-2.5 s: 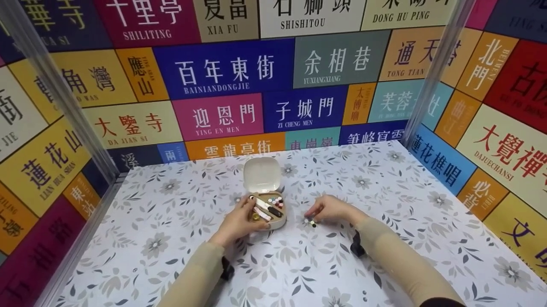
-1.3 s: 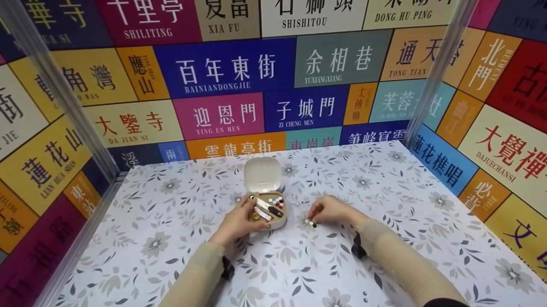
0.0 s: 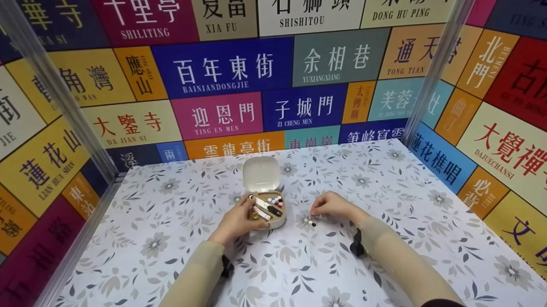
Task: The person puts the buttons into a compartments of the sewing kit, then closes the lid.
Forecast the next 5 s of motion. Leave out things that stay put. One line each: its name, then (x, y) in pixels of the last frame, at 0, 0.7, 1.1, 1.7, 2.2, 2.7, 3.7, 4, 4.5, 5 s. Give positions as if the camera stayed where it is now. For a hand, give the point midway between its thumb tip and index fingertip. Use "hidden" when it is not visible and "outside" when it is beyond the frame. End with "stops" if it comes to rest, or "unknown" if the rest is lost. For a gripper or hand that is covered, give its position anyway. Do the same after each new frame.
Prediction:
small pink button: (311, 213) (312, 210) (314, 205) (308, 199) (305, 197) (299, 197) (288, 193) (286, 191) (279, 189) (276, 192)
right hand: (316, 209) (317, 205) (319, 201) (314, 195) (309, 192) (304, 192) (293, 188) (290, 185) (285, 185) (281, 188)

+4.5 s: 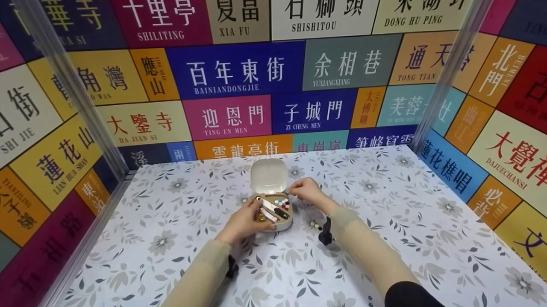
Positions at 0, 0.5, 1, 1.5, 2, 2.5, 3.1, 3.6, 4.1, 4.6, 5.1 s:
right hand: (293, 188) (289, 191) (287, 193) (287, 193) (288, 191) (299, 189) (315, 202) (323, 214) (325, 221) (323, 222) (326, 225)

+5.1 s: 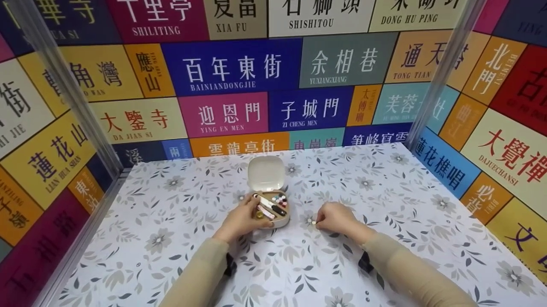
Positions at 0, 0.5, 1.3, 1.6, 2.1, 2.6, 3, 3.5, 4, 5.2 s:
small black button: hidden hidden (315, 211) (315, 208) (312, 206) (308, 204) (305, 201) (300, 197) (296, 193) (284, 192)
right hand: (323, 222) (323, 219) (322, 207) (321, 203) (318, 202) (314, 199) (311, 196) (305, 192) (302, 189) (290, 188)

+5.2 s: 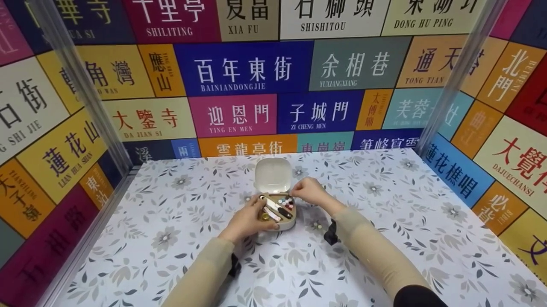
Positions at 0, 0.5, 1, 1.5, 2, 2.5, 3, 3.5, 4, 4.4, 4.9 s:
small black button: (291, 194) (288, 194) (284, 194) (281, 196) (279, 197) hidden hidden hidden hidden hidden hidden
right hand: (297, 191) (295, 190) (291, 191) (287, 192) (284, 193) (282, 194) (282, 195) (282, 195) (281, 194) (282, 194) (292, 189)

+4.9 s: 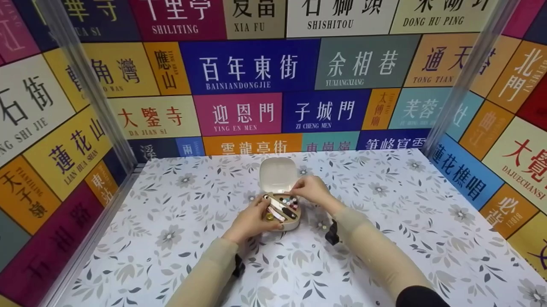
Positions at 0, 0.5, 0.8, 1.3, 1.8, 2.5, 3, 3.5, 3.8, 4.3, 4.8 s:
small pale yellow button: (324, 227) (324, 227) (324, 227) (324, 227) (324, 227) (324, 226) (325, 226) (327, 222) (329, 216) (327, 209) (320, 206)
right hand: (296, 189) (315, 195) (324, 202) (329, 217) (328, 221) (329, 223) (331, 223) (333, 217) (334, 210) (331, 205) (325, 202)

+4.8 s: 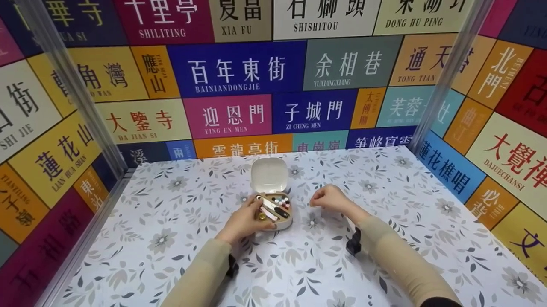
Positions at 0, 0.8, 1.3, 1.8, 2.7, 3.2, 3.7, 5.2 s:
small pale yellow button: (311, 205) (303, 201) (300, 200) (296, 199) (288, 196) (284, 194) (280, 195) (275, 197)
right hand: (316, 200) (308, 197) (306, 195) (300, 195) (292, 191) (288, 191) (285, 190) (282, 192)

